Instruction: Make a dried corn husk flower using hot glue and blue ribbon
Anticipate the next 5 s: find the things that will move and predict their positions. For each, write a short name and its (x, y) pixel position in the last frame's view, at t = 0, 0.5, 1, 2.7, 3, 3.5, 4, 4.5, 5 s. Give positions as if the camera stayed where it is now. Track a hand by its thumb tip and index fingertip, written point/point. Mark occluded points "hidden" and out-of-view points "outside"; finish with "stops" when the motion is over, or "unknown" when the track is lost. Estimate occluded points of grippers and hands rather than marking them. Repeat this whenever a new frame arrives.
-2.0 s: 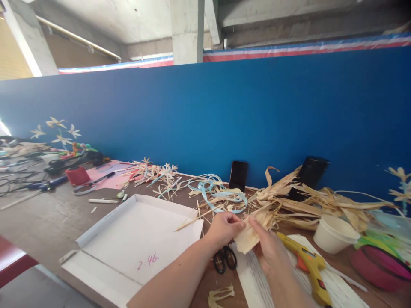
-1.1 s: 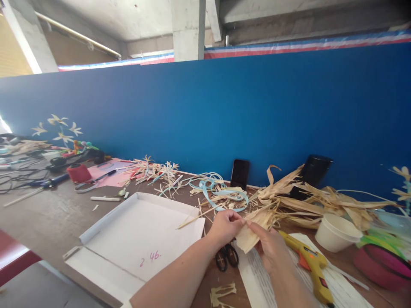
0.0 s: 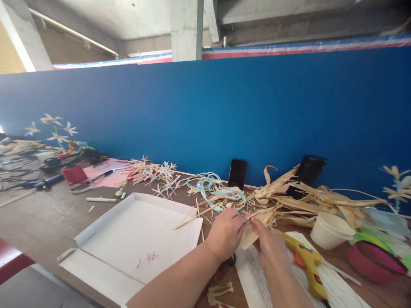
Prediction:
left hand: (247, 223)/(248, 222) (248, 229)/(248, 227) (249, 231)/(248, 228) (237, 215)/(237, 212) (248, 225)/(241, 226) (250, 231)/(242, 232) (246, 223)/(241, 226) (242, 221)/(239, 224) (240, 221)/(239, 224)
right hand: (250, 217)/(253, 216) (254, 217)/(256, 218) (249, 215)/(252, 215) (258, 215)/(258, 214) (250, 214)/(251, 214) (258, 215)/(258, 214) (246, 216)/(249, 215) (245, 219)/(248, 216) (245, 220)/(248, 217)

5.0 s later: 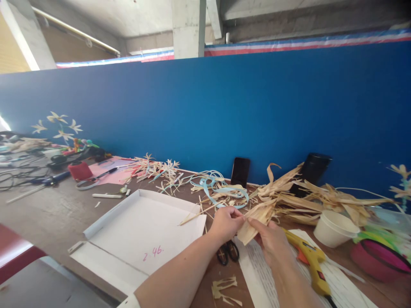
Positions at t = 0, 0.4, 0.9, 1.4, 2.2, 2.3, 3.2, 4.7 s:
dried corn husk piece: (254, 221) (254, 219) (256, 219) (259, 218) (261, 218) (264, 218) (261, 219) (260, 223)
left hand: (244, 218)/(242, 220) (243, 217)/(242, 219) (244, 220)/(245, 221) (250, 225)/(248, 226) (251, 227)/(251, 222) (251, 228)/(250, 225) (244, 216)/(244, 218) (254, 224)/(247, 227)
right hand: (248, 217)/(251, 214) (247, 217)/(250, 213) (249, 217)/(252, 214) (253, 216)/(256, 216) (252, 214)/(256, 214) (256, 213)/(261, 213) (258, 213)/(261, 211) (260, 212)/(260, 214)

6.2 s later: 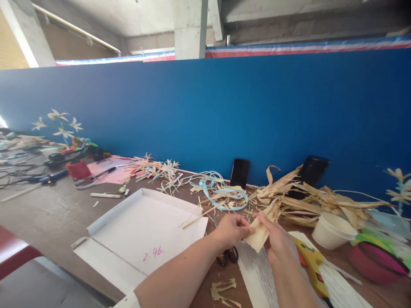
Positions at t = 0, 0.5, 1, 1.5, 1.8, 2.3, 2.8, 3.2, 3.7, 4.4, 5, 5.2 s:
dried corn husk piece: (263, 226) (259, 224) (255, 217) (255, 217) (256, 216) (256, 214) (258, 213) (259, 213) (260, 212) (268, 217) (262, 216) (260, 216)
left hand: (257, 231)/(249, 230) (253, 223)/(249, 226) (245, 219)/(243, 222) (244, 220)/(244, 222) (244, 219)/(243, 223) (243, 220)/(243, 223) (245, 222)/(248, 219) (250, 224)/(252, 219) (250, 229)/(250, 225) (252, 230)/(249, 231) (249, 219)/(245, 223) (253, 224)/(246, 225)
right hand: (257, 212)/(258, 213) (254, 211)/(254, 210) (247, 217)/(247, 211) (249, 217)/(248, 215) (251, 216)/(250, 216) (250, 215)/(252, 217) (252, 216)/(251, 216) (252, 216)/(252, 217) (253, 216)/(252, 217) (263, 213)/(265, 214) (256, 214)/(254, 212) (254, 214)/(253, 213)

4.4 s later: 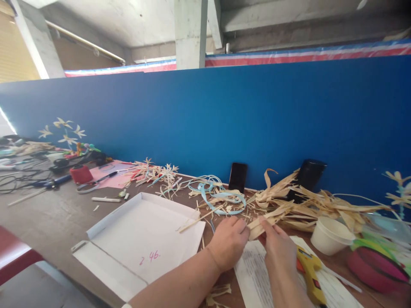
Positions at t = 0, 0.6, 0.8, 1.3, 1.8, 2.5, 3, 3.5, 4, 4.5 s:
dried corn husk piece: (264, 222) (258, 220) (256, 220) (254, 222) (254, 222) (255, 224) (250, 223) (248, 218) (250, 216) (251, 214)
left hand: (247, 234)/(245, 236) (245, 223)/(242, 227) (249, 228)/(242, 229) (249, 229)/(241, 231) (248, 225)/(242, 228) (249, 231)/(242, 232) (246, 226)/(241, 229) (240, 223)/(238, 225) stops
right hand: (259, 217)/(261, 218) (252, 218)/(251, 216) (250, 218)/(249, 217) (249, 217)/(248, 216) (247, 218)/(248, 217) (250, 218)/(253, 219) (249, 217)/(250, 217) (242, 223)/(242, 221) (244, 222)/(243, 223) (244, 222)/(245, 226)

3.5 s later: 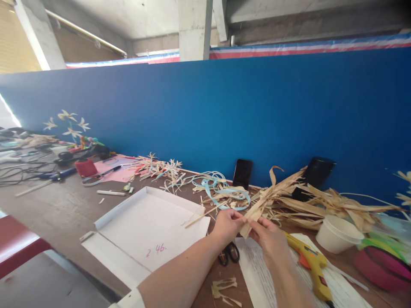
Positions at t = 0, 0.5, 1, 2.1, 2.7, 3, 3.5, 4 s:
dried corn husk piece: (254, 215) (256, 213) (257, 211) (262, 216) (257, 215) (256, 212) (253, 209) (253, 209)
left hand: (246, 219)/(243, 221) (246, 220)/(246, 222) (247, 221)/(247, 222) (245, 219)/(248, 215) (252, 226)/(246, 227) (251, 223)/(246, 225) (247, 219)/(244, 222) (244, 222)/(244, 222)
right hand: (248, 219)/(248, 217) (250, 218)/(249, 219) (250, 218)/(251, 222) (257, 216)/(258, 216) (253, 217)/(253, 216) (252, 215)/(252, 215) (252, 217)/(251, 216) (250, 217)/(252, 216)

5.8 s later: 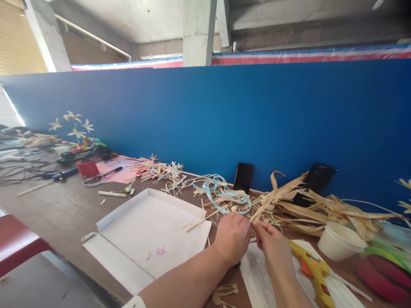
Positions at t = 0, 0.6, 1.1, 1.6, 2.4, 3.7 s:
dried corn husk piece: (259, 213) (262, 214) (262, 212) (263, 213) (256, 214) (213, 187)
black-handled scissors: (229, 256) (229, 256) (229, 256) (229, 256) (229, 256) (256, 235)
left hand: (250, 227)/(248, 229) (252, 236)/(254, 233) (254, 235)/(255, 231) (255, 228)/(251, 230) (255, 229)/(250, 231) (222, 194)/(222, 199)
right hand: (254, 222)/(253, 222) (255, 223)/(255, 223) (256, 221)/(255, 221) (256, 220)/(255, 220) (252, 220)/(252, 222) (253, 236)/(252, 230)

